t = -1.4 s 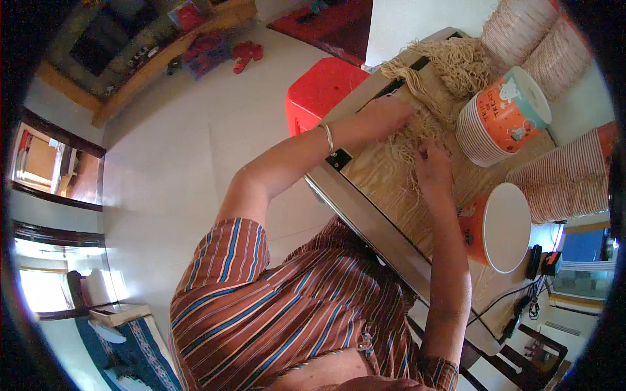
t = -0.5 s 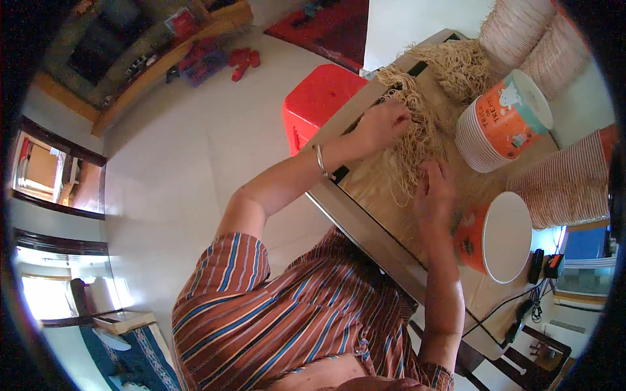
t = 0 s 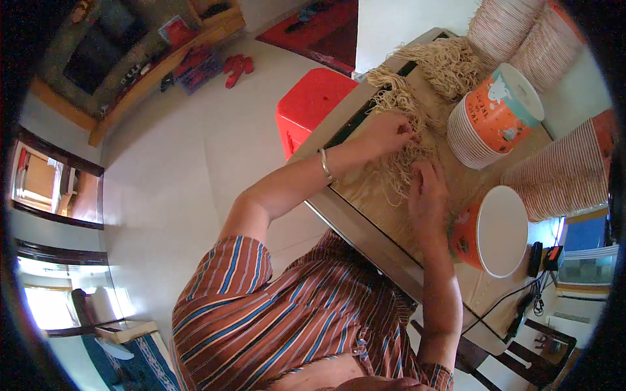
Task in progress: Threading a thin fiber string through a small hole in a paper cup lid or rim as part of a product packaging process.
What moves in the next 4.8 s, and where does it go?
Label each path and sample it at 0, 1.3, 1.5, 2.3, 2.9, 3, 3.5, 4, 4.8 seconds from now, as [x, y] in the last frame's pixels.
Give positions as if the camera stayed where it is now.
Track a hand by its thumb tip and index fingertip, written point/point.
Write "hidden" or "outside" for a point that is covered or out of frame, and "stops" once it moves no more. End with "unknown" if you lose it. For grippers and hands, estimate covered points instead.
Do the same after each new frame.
single tan fiber string: hidden [448, 21] [225, 4] [443, 218] [401, 217] stops
right hand: [417, 179]/[417, 167] [409, 145]/[411, 141] [402, 144]/[403, 136] [433, 232]/[421, 232] [405, 228]/[404, 223] stops

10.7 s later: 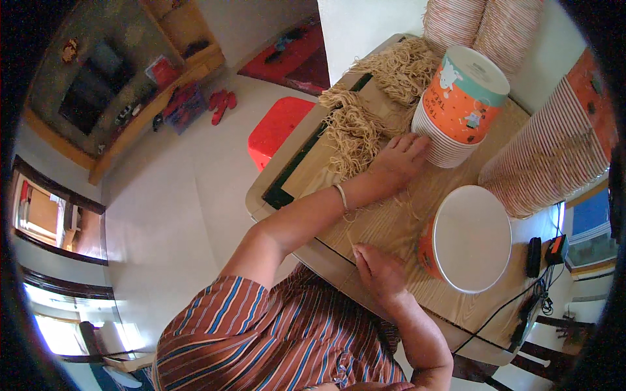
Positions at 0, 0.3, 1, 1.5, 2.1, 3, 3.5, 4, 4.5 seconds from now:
left hand: [415, 166]/[424, 150] [412, 168]/[423, 151] [415, 168]/[422, 156] [414, 168]/[433, 148] [418, 165]/[435, 140] [416, 168]/[432, 144] [415, 173]/[427, 146] [414, 176]/[428, 149] [415, 176]/[429, 153]

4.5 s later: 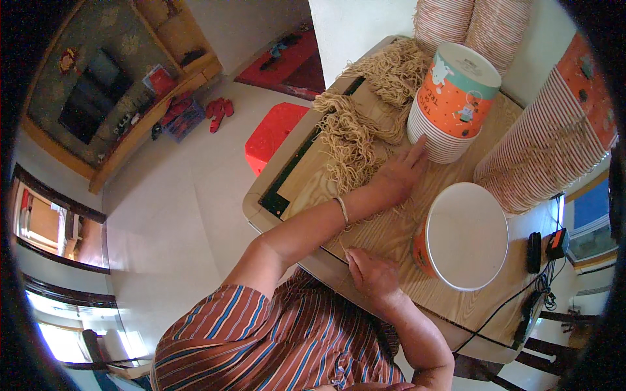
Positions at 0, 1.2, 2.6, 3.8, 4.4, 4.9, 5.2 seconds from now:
left hand: [409, 177]/[423, 153] [408, 179]/[425, 159] [411, 182]/[423, 164] stops

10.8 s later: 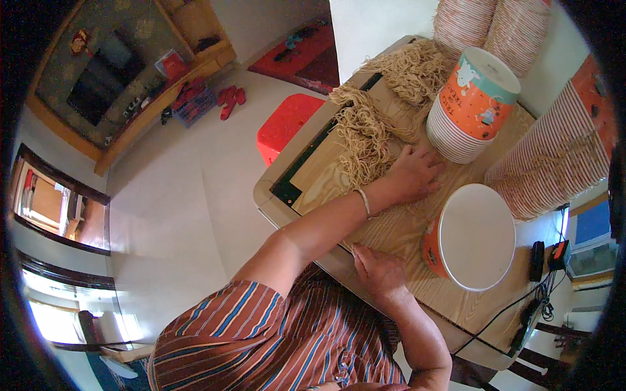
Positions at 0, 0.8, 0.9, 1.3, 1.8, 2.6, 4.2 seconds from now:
single tan fiber string: [348, 242] [363, 244] [370, 251] [382, 244] [376, 267] [414, 263] [582, 159]
left hand: [438, 189]/[443, 167] [384, 230]/[385, 223] [379, 244]/[369, 236] [355, 206]/[351, 221] [368, 247]/[343, 278] [413, 257]/[398, 267] unknown
right hand: [357, 260]/[357, 250] [365, 254]/[362, 245] [365, 257]/[361, 245] [384, 261]/[378, 255] [390, 277]/[384, 269] [421, 276]/[423, 269] unknown

